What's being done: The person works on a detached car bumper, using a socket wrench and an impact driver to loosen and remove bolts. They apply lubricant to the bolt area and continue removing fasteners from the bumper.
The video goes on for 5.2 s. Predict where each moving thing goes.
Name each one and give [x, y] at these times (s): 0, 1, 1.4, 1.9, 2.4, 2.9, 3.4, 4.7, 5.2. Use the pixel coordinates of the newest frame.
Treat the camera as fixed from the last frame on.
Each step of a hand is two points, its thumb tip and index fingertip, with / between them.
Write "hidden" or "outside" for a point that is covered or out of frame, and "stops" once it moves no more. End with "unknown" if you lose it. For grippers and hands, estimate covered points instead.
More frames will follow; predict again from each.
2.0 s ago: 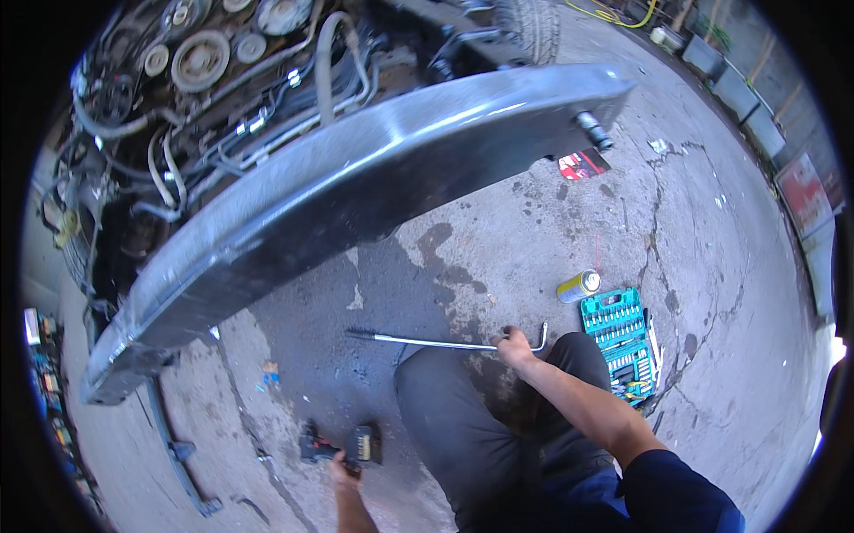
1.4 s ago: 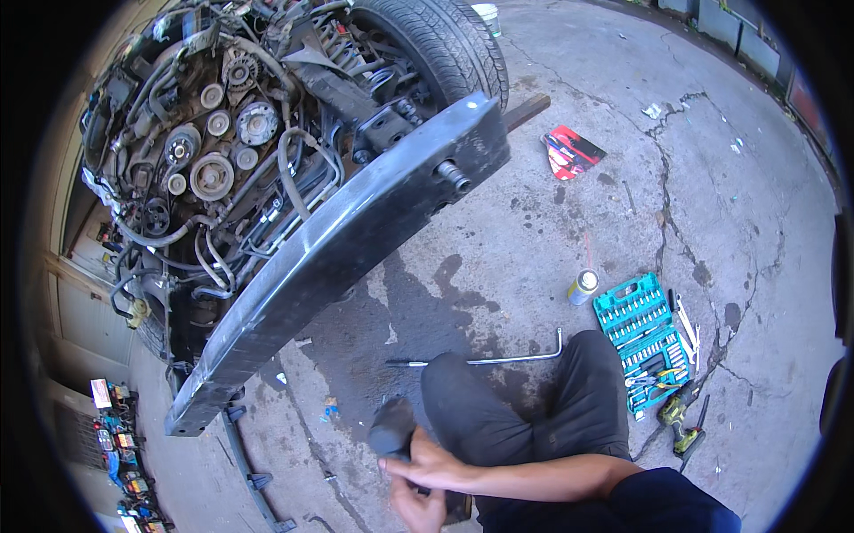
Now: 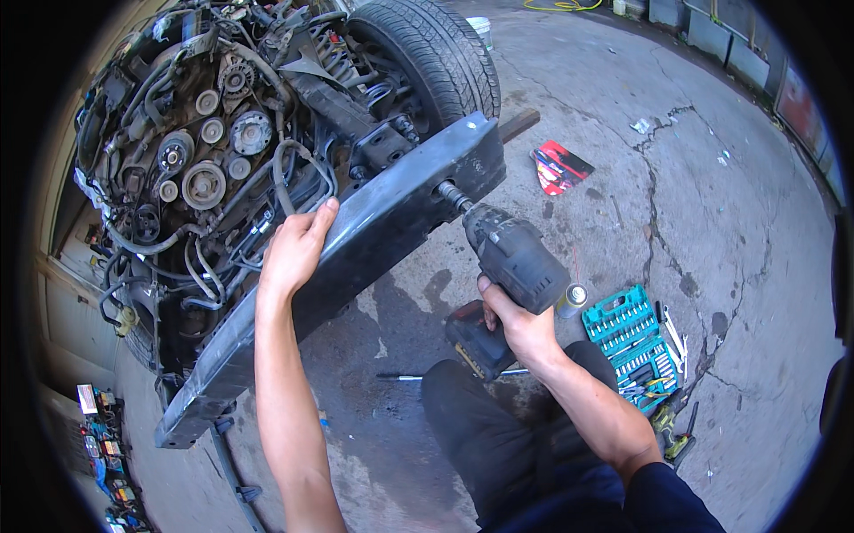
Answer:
right hand: [480, 284]/[483, 284] [461, 278]/[467, 283] [460, 280]/[467, 283] [460, 282]/[468, 283] [460, 283]/[470, 284] [464, 280]/[469, 286] [465, 283]/[473, 280] [469, 286]/[473, 269] [471, 287]/[475, 260]

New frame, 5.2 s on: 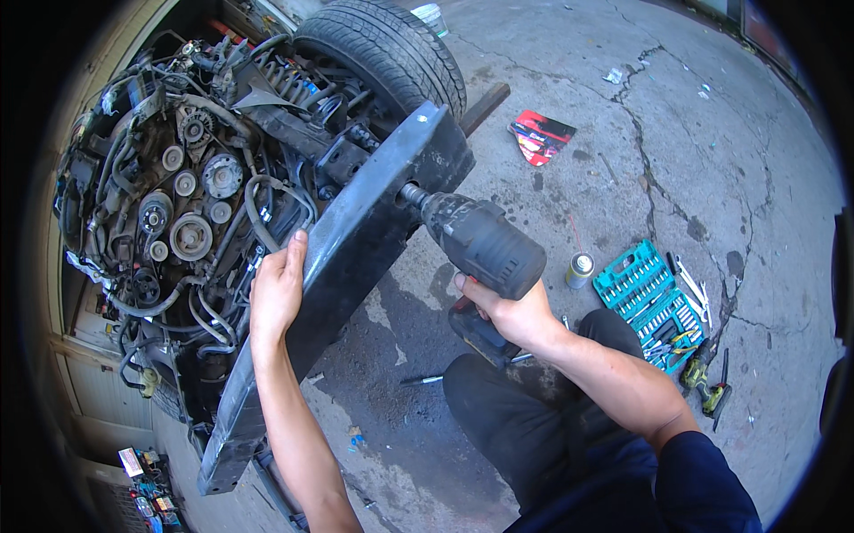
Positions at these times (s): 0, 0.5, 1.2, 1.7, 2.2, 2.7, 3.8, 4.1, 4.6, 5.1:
black cordless impact driver: [484, 256] [484, 255] [469, 276] [625, 365] [655, 373] [657, 370] [644, 377] [643, 378] [638, 365] [494, 315]
yellow lubricant spray can with red straw: [579, 270] [579, 270] [579, 270] [579, 270] [568, 277] [483, 327] [464, 302] [466, 302] [507, 316] [432, 382]
deep chrome socket with adapter: [415, 195] [412, 193] [405, 203] [582, 288] [628, 295] [621, 289] [603, 294] [602, 294] [581, 285] [420, 217]
left hand: [300, 232]/[298, 272] [332, 245]/[327, 236] [401, 212]/[428, 205] [563, 291]/[532, 271] [577, 286]/[552, 257] [493, 335]/[365, 355] [464, 283]/[410, 262] [465, 284]/[421, 264] [522, 317]/[494, 276] [434, 337]/[406, 308]
right hand: [460, 286]/[460, 257] [464, 282]/[463, 254] [481, 313]/[491, 283] [599, 375]/[597, 362] [627, 386]/[629, 378] [624, 388]/[623, 380] [621, 389]/[621, 378] [620, 390]/[619, 379] [612, 391]/[612, 371] [503, 348]/[509, 303]

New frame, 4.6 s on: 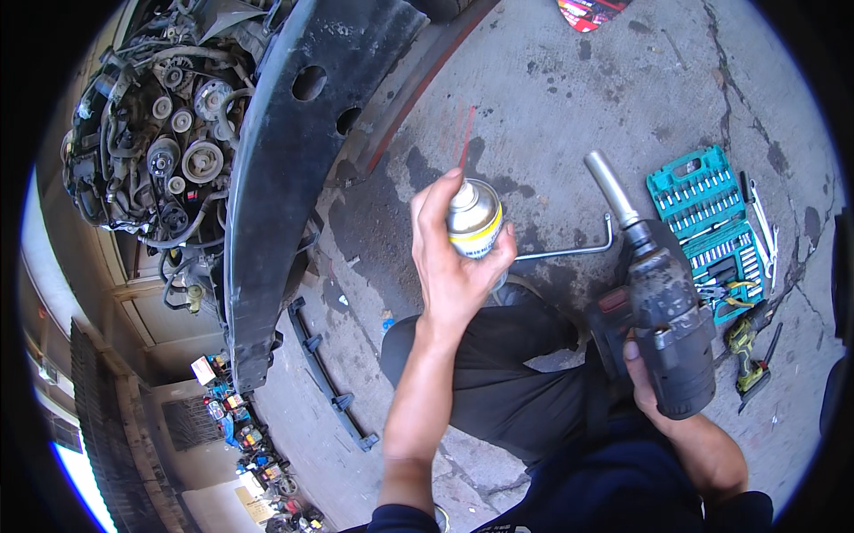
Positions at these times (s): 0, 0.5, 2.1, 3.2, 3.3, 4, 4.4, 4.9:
black cordless impact driver: [664, 326] [443, 226] [430, 141] [432, 145] [433, 145] [432, 143] [431, 147] [436, 155]
yellow lubricant spray can with red straw: [475, 224] [426, 281] [425, 236] [429, 232] [428, 232] [435, 229] stops
deep chrome socket with adapter: [610, 188] [333, 107] [336, 82] stops
left hand: [508, 224]/[449, 169] [433, 229]/[405, 195] [455, 228]/[417, 174] [460, 224]/[423, 169] [460, 224]/[422, 169] [464, 221]/[427, 168] stops
right hand: [623, 349]/[630, 322] [452, 272]/[466, 209] [423, 195]/[428, 152] [415, 206]/[423, 155] [416, 208]/[423, 155] [415, 205]/[425, 161] [415, 206]/[424, 162] [428, 214]/[440, 162]

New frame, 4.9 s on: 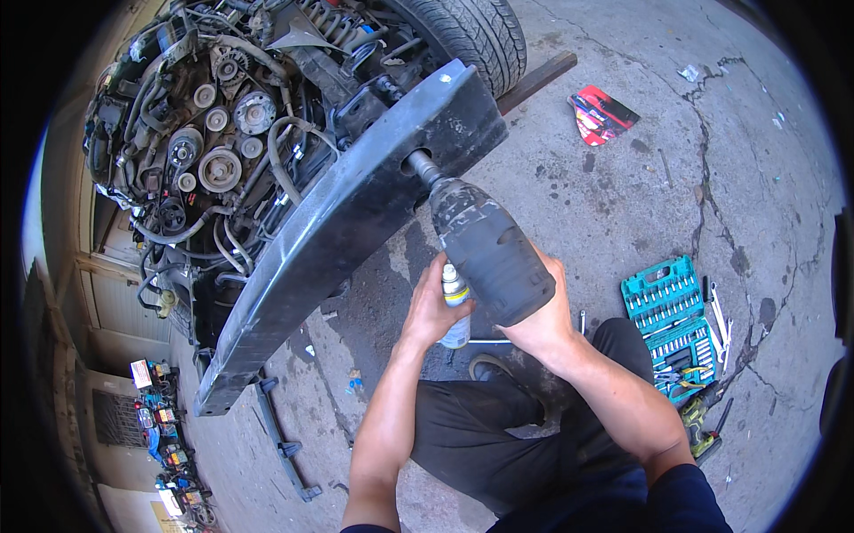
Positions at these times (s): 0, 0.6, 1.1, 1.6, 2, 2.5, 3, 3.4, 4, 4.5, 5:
black cordless impact driver: [491, 252] [505, 276] [613, 330] [585, 336] [510, 273] [490, 265] [484, 266] [494, 298] [580, 346] [605, 366] [602, 382]
yellow lubricant spray can with red straw: [455, 305] [453, 305] [456, 300] [456, 301] [437, 298] [435, 299] [446, 301] [453, 303] [463, 305] [473, 307] [476, 305]
deep chrome socket with adapter: [424, 167] [425, 170] [540, 249] [498, 233] [429, 170] [420, 163] [417, 161] [420, 173] [515, 244] [557, 281] [545, 297]
rusty flange nut: hidden hidden hidden hidden hidden hidden hidden hidden [493, 210] [539, 250] [524, 268]
left hand: [470, 304]/[451, 253] [466, 304]/[448, 250] [467, 303]/[441, 248] [462, 308]/[431, 257] [462, 308]/[432, 264] [460, 305]/[429, 258] [452, 302]/[435, 275] [450, 306]/[429, 261] [466, 308]/[438, 268] [478, 311]/[452, 296] [469, 255]/[471, 251]
right hand: [475, 297]/[491, 258] [490, 315]/[499, 272] [574, 346]/[572, 328] [558, 350]/[560, 322] [489, 319]/[500, 265] [472, 303]/[496, 272] [466, 310]/[480, 259] [485, 320]/[492, 271] [551, 347]/[556, 336] [580, 369]/[583, 357] [576, 386]/[580, 378]

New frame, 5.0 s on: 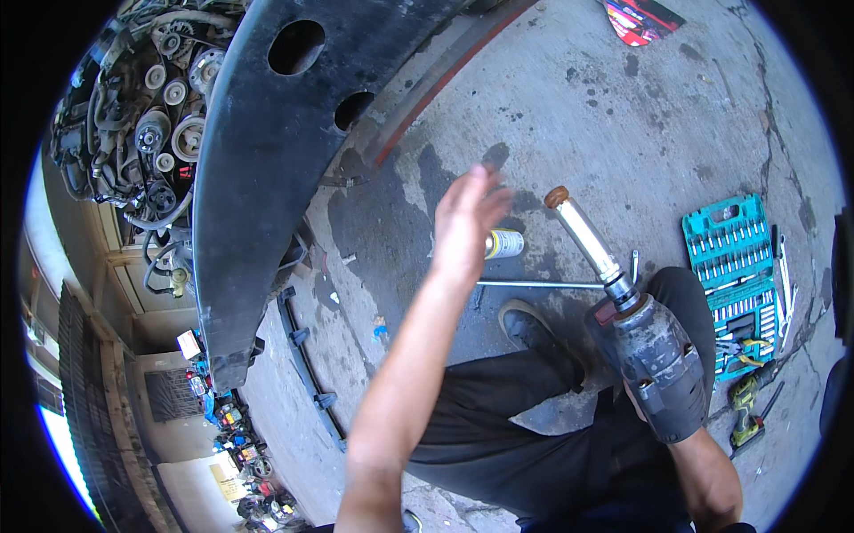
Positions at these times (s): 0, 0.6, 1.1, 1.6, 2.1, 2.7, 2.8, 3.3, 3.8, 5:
black cordless impact driver: [657, 366] [657, 376] [740, 344] [683, 310] [521, 419] [664, 217] [668, 220] [659, 210] [649, 218] [649, 218]
long L-shaped steel socket wrench: [540, 284] [540, 284] [540, 284] [540, 284] [540, 284] [540, 284] [540, 284] [540, 284] [540, 285] [374, 489]
deep chrome socket with adapter: [587, 240] [581, 263] [732, 224] [630, 183] [448, 318] [470, 378] [510, 378] [554, 365] [541, 374] [384, 495]
rusty flange nut: [556, 197] [545, 184] [593, 234] hidden hidden hidden hidden hidden hidden hidden
left hand: [473, 182]/[482, 176] [540, 190]/[550, 190] [595, 238]/[593, 225] [562, 172]/[603, 176] [406, 280]/[449, 299] [456, 350]/[486, 363] [497, 353]/[524, 365] [548, 341]/[572, 349] [538, 359]/[557, 358] [362, 477]/[399, 510]
right hand: [622, 372]/[630, 361] [624, 387]/[635, 374] [690, 350]/[694, 326] [638, 336]/[641, 315] [529, 425]/[534, 385] [656, 225]/[666, 197] [664, 225]/[679, 197] [658, 219]/[672, 198] [626, 288]/[621, 265] [499, 478]/[492, 474]

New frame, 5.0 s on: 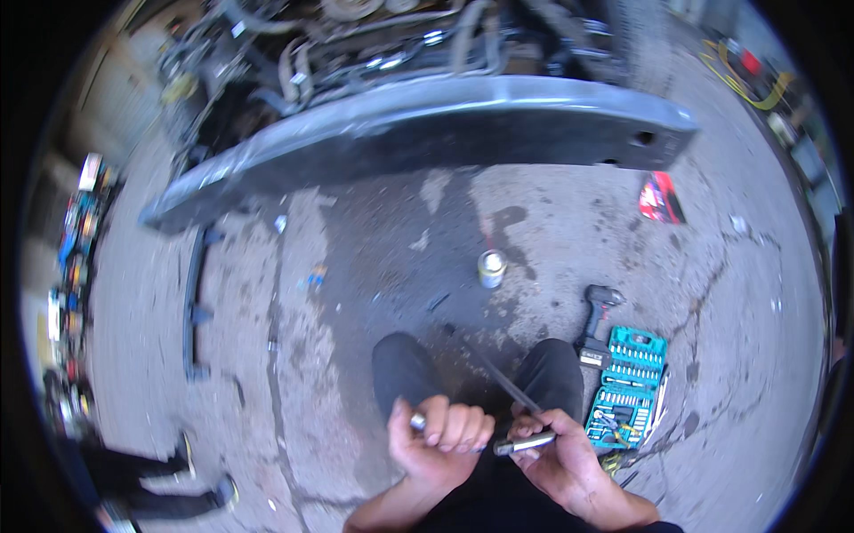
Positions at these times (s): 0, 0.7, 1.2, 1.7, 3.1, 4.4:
long L-shaped steel socket wrench: [507, 384] [352, 415] [357, 408] [361, 408] [444, 297] [395, 173]
deep chrome socket with adapter: [419, 422] [476, 458] hidden hidden [640, 228] [596, 171]
left hand: [395, 397]/[431, 442] [404, 422]/[445, 444] [409, 435]/[456, 452] [464, 410]/[491, 437] [251, 309]/[237, 310] unknown
right hand: [537, 412]/[524, 412] [548, 400]/[557, 412] [557, 410]/[537, 398] [560, 409]/[550, 426] [635, 253]/[629, 260] [601, 182]/[586, 178]

